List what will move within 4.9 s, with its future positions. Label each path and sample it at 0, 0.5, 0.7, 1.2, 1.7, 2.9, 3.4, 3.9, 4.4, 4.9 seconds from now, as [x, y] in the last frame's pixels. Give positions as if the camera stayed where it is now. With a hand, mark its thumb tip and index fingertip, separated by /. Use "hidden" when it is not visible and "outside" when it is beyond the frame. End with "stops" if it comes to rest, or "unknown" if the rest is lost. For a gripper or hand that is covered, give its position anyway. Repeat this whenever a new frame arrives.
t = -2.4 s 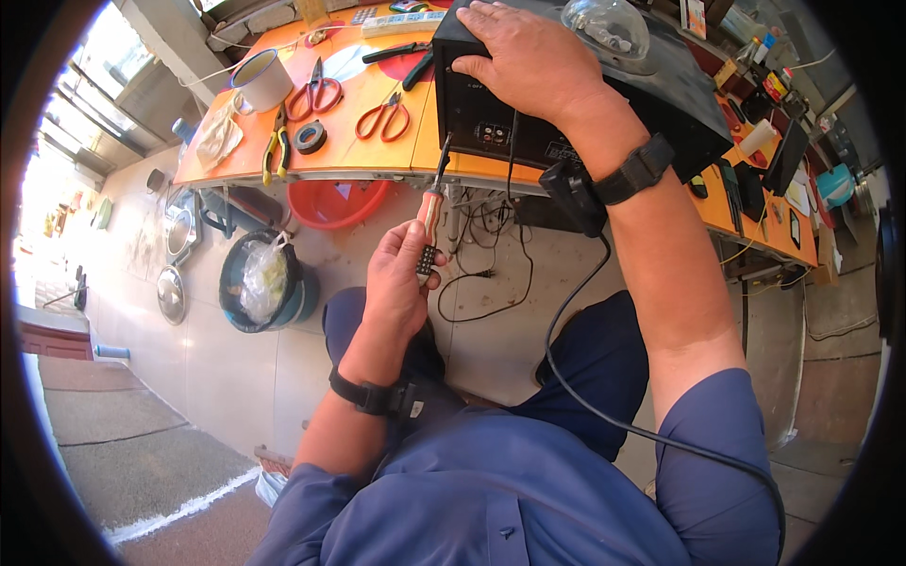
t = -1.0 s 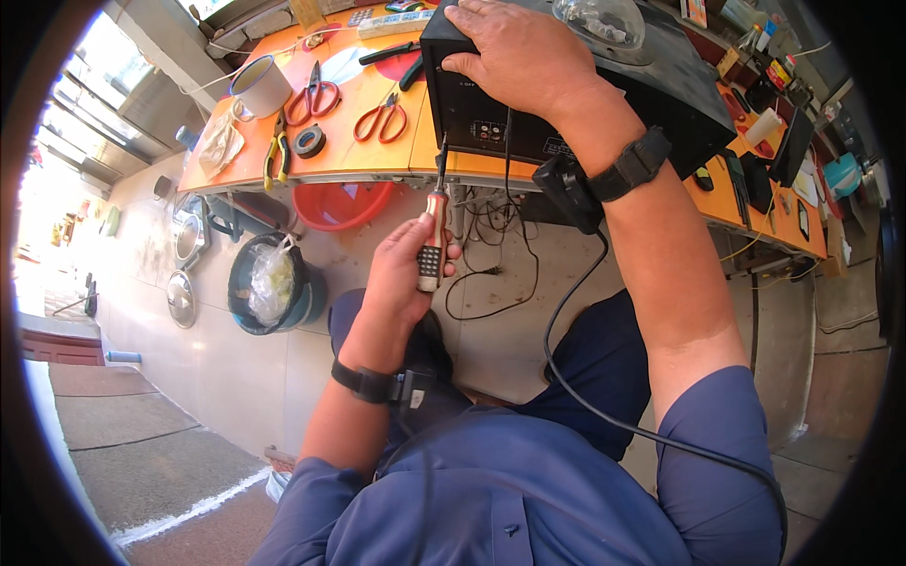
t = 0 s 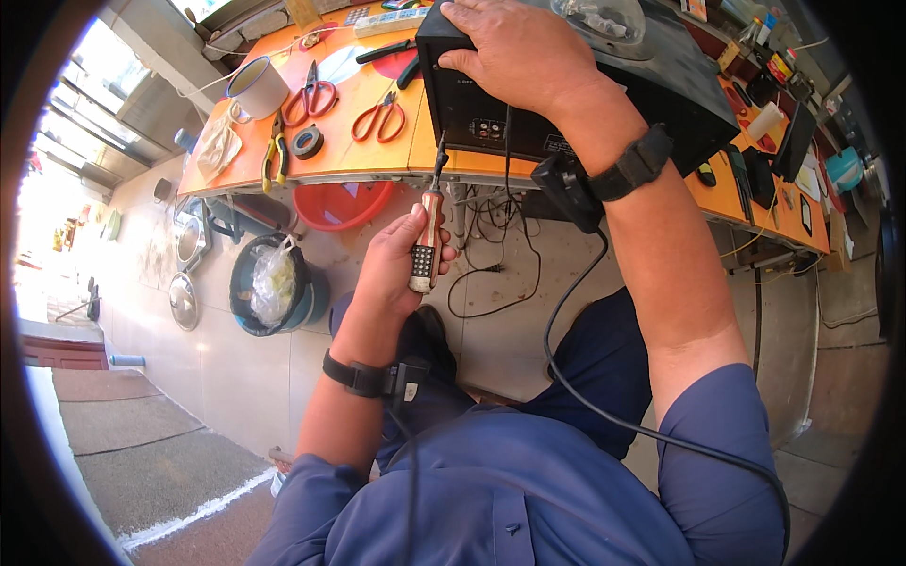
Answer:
screwdriver with red, white and black handle: [430, 219] [430, 220] [427, 217] [426, 219] [425, 218] [428, 218] [425, 217] [474, 203] [543, 259] [545, 277]
left hand: [416, 203]/[437, 220] [415, 202]/[438, 214] [426, 206]/[432, 214] [422, 203]/[431, 218] [420, 202]/[430, 215] [425, 198]/[439, 206] [414, 196]/[436, 211] [474, 222]/[465, 211] [419, 142]/[426, 146] [412, 130]/[418, 129]

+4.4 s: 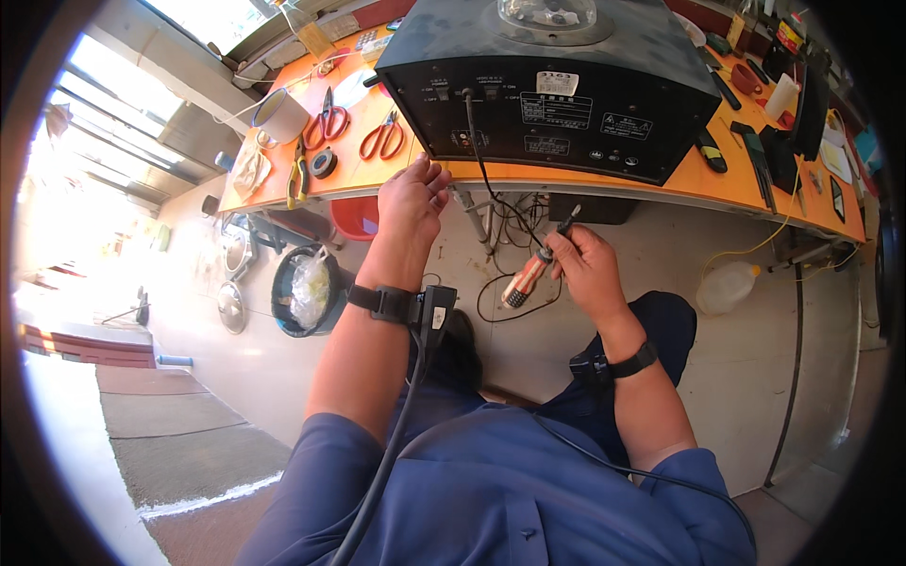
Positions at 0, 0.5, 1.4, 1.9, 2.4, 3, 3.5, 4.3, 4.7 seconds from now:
screwdriver with red, white and black handle: [539, 260] [544, 278] [542, 281] [543, 283] [527, 292] [414, 293] [437, 251] [429, 214] [428, 213]
left hand: [419, 156]/[427, 159] [414, 145]/[421, 144] [420, 144]/[423, 146] [417, 142]/[422, 146] [479, 228]/[489, 240] [414, 305]/[424, 294] [447, 282]/[438, 251] [446, 245]/[420, 214] [446, 247]/[418, 216]
right hand: [549, 236]/[552, 252] [547, 265]/[556, 274] [543, 264]/[551, 278] [541, 267]/[548, 276] [535, 262]/[531, 279] [412, 137]/[412, 113] [392, 85]/[403, 75] [398, 67]/[414, 60] [396, 70]/[408, 65]

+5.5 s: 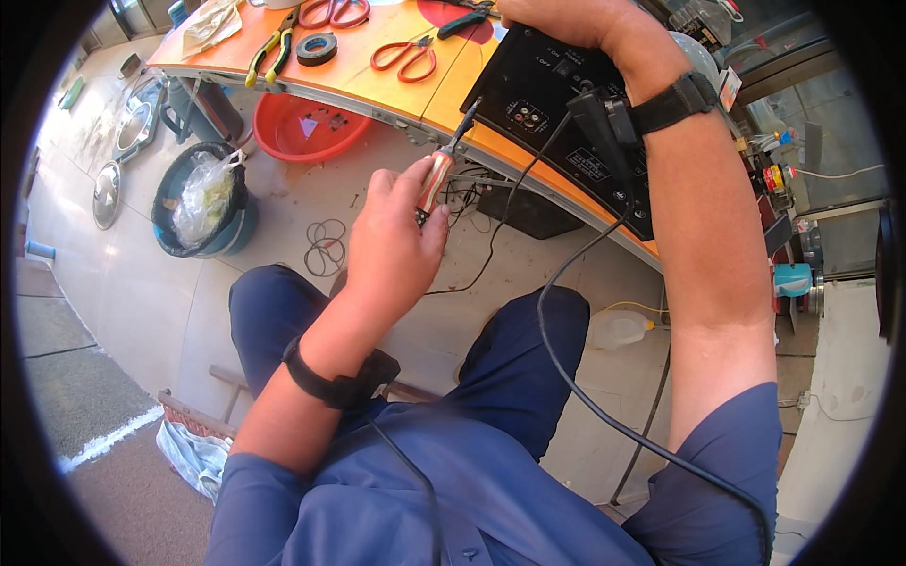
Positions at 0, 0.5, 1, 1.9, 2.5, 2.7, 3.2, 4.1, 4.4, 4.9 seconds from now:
screwdriver with red, white and black handle: [440, 167] [432, 167] [437, 177] [432, 180] [439, 179] [438, 180] [443, 140] [451, 122] stops
left hand: [435, 203]/[436, 154] [425, 183]/[421, 186] [422, 179]/[433, 193] [419, 173]/[435, 183] [422, 173]/[442, 189] [424, 169]/[443, 186] [466, 109]/[461, 118] [469, 98]/[467, 102] stops
right hand: [511, 6]/[511, 6] [508, 5]/[510, 6] [505, 2]/[513, 6] [494, 10]/[508, 15] [498, 7]/[504, 9] [499, 9]/[507, 12] [498, 3]/[501, 5] [492, 4]/outside [487, 3]/outside outside

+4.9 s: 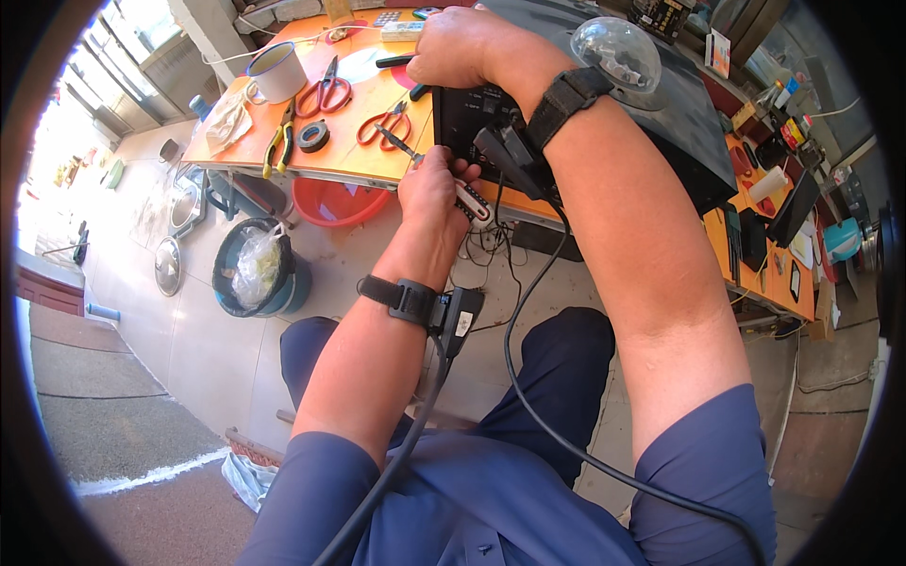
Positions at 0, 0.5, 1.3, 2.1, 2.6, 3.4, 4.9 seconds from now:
screwdriver with red, white and black handle: [437, 175] [438, 177] [438, 177] [437, 178] [436, 180] [434, 179] [373, 326]
left hand: [449, 150]/[449, 153] [447, 149]/[449, 153] [448, 152]/[455, 156] [446, 152]/[450, 157] [442, 150]/[447, 155] [442, 153]/[448, 158] [389, 321]/[386, 301]
right hand: [421, 61]/[420, 50] [422, 60]/[420, 50] [422, 58]/[427, 51] [421, 54]/[425, 46] [421, 58]/[427, 49] [420, 57]/[428, 48] [411, 131]/[411, 118]

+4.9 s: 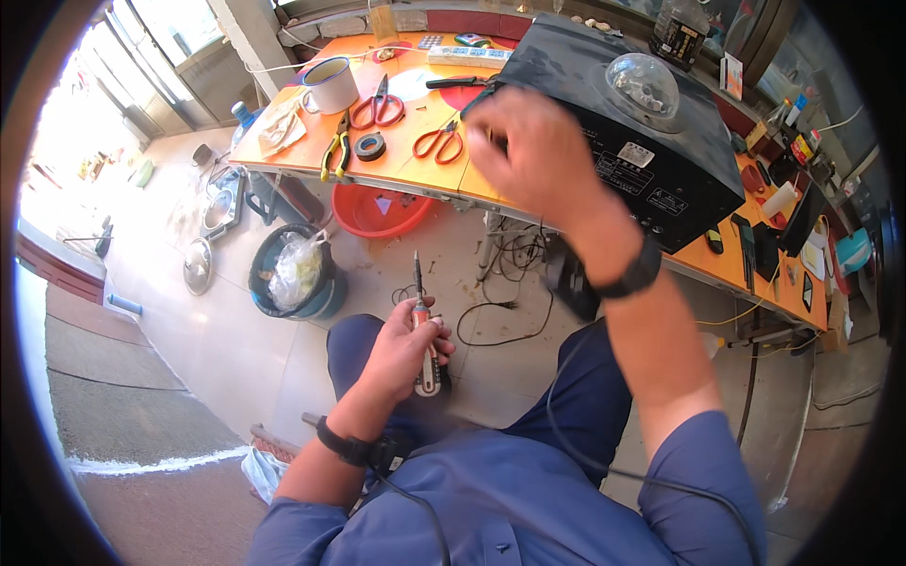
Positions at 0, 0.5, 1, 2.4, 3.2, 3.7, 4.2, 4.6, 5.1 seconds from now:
screwdriver with red, white and black handle: [422, 323] [453, 285] [462, 190] stops
left hand: [439, 318]/[434, 301] [479, 293]/[459, 252] [468, 237]/[446, 189] [442, 204]/[462, 199] [444, 215]/[445, 202] [440, 213]/[454, 209] [449, 215]/[455, 209] [442, 214]/[450, 209] [455, 215]/[457, 218]
right hand: [476, 145]/[474, 134] [468, 229]/[451, 241] [491, 135]/[467, 143] [483, 160]/[447, 162] [482, 163]/[453, 165] stops

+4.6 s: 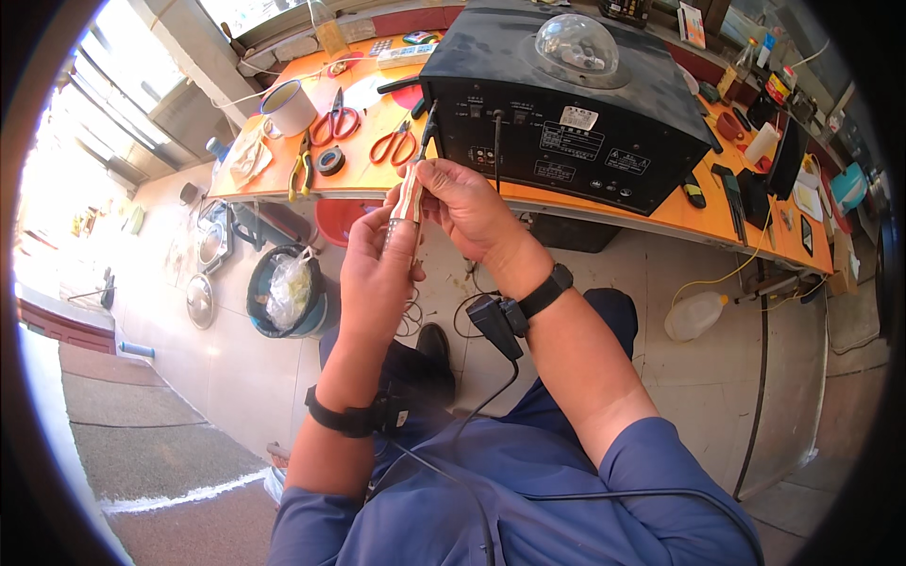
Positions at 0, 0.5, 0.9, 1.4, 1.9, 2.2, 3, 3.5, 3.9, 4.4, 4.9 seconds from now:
screwdriver with red, white and black handle: [412, 187] [413, 186] [404, 186] [410, 188] [404, 188] [405, 190] [409, 191] [408, 192] [449, 204] [531, 286] [550, 286]
left hand: [390, 216]/[402, 209] [401, 214]/[410, 217] [388, 214]/[399, 211] [383, 216]/[404, 211] [377, 217]/[400, 213] [374, 218]/[401, 215] [371, 216]/[413, 216] [370, 210]/[411, 213] [398, 190]/[406, 201] [433, 114]/[431, 104] [432, 109]/[419, 111]
right hand: [424, 160]/[398, 173] [426, 157]/[400, 170] [415, 153]/[395, 164] [419, 157]/[401, 173] [415, 162]/[397, 174] [415, 164]/[396, 176] [420, 155]/[403, 177] [414, 161]/[400, 182] [443, 173]/[427, 187] [521, 274]/[510, 275] [538, 298]/[535, 279]

